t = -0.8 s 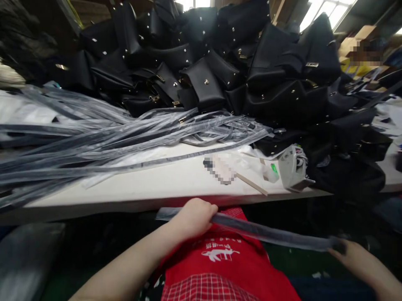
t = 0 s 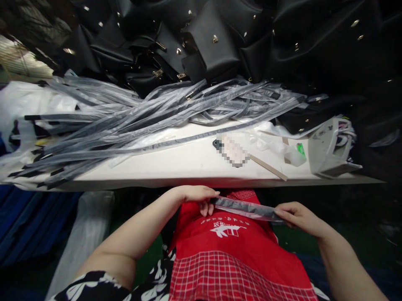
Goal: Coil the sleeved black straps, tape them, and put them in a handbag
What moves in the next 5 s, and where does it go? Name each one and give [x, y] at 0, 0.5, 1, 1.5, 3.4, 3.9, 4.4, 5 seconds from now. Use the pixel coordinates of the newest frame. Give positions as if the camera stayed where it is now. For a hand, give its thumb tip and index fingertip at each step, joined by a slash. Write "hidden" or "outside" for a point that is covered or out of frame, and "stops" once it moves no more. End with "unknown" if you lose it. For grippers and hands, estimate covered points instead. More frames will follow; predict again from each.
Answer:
black strap in clear sleeve: [248, 210] [258, 207] [262, 207] [267, 206] hidden [280, 206] [243, 189] [145, 265]
left hand: [223, 194]/[216, 207] [236, 184]/[229, 197] [235, 198]/[233, 212] [241, 200]/[238, 215] unknown
right hand: [275, 212]/[276, 223] [287, 210]/[281, 219] [294, 209]/[289, 217] [300, 206]/[292, 208] unknown

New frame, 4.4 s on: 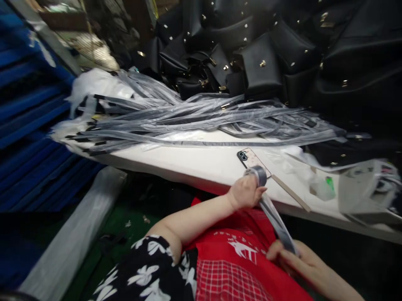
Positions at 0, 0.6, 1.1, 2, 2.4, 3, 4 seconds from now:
black strap in clear sleeve: [267, 205] [157, 250] [157, 246] [218, 186] [315, 222] [342, 211] [233, 226]
left hand: [270, 192]/[263, 194] [134, 255]/[144, 280] [146, 246]/[154, 271] [214, 165]/[222, 167] [324, 217]/[301, 228] [352, 199]/[358, 213] [243, 208]/[247, 214]
right hand: [280, 244]/[271, 253] [177, 206]/[181, 195] [166, 211]/[168, 205] [228, 234]/[218, 238] [327, 231]/[319, 235] [349, 222]/[322, 216] [237, 218]/[236, 216]

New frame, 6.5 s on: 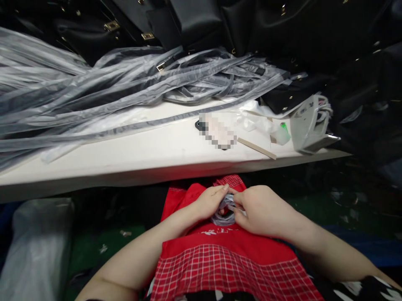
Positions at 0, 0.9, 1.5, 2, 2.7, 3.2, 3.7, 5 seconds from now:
black strap in clear sleeve: [224, 211] [231, 213] [233, 207] [232, 211] [239, 189] hidden hidden [235, 183]
brown and white paper strip: [230, 197] [239, 193] [236, 191] [237, 199] [244, 186] hidden hidden [237, 183]
left hand: [231, 185]/[238, 200] [238, 202]/[241, 206] [236, 196]/[232, 195] [239, 204]/[234, 197] [248, 181]/[244, 180] unknown
right hand: [236, 208]/[239, 211] [232, 188]/[234, 199] [238, 193]/[237, 202] [235, 202]/[235, 205] [252, 197]/[247, 177] [341, 124]/[325, 132] [306, 154]/[299, 159] [228, 181]/[232, 194]

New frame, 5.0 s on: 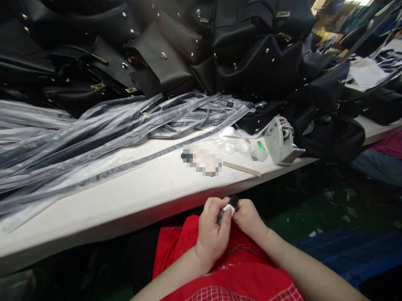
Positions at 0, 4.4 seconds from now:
black strap in clear sleeve: [138, 162] [226, 238]
left hand: [226, 207]/[229, 203] [219, 245]/[210, 256]
right hand: [221, 209]/[227, 222] [278, 197]/[271, 198]

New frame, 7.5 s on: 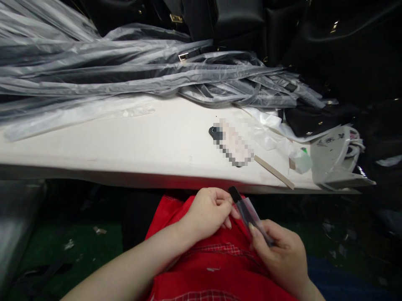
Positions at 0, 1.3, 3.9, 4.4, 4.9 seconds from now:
black strap in clear sleeve: [248, 214] [257, 217] [248, 224] [243, 222] [239, 219]
left hand: [233, 202]/[237, 211] [234, 198]/[225, 200] [256, 206]/[256, 216] unknown
right hand: [252, 228]/[255, 244] [267, 222]/[270, 238] [355, 140]/[361, 137] outside/[395, 117] [376, 134]/[371, 132]

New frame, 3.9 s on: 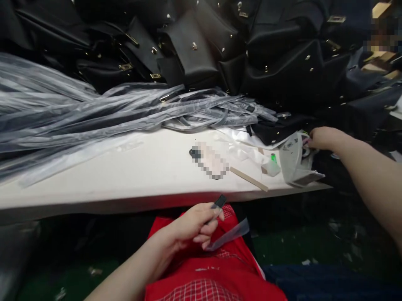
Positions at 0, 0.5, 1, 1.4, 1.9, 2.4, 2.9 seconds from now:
black strap in clear sleeve: [217, 224] [214, 223] [211, 222] [208, 221] [188, 228] [187, 231] [194, 231]
pink thread snips: hidden hidden [308, 141] [296, 119] [194, 177] [203, 182] [209, 223]
right hand: [309, 142]/[313, 139] [336, 123]/[327, 122] [317, 136]/[315, 135] [296, 136]/[297, 146] [198, 187]/[201, 186] [203, 189]/[199, 188] [207, 230]/[211, 230]

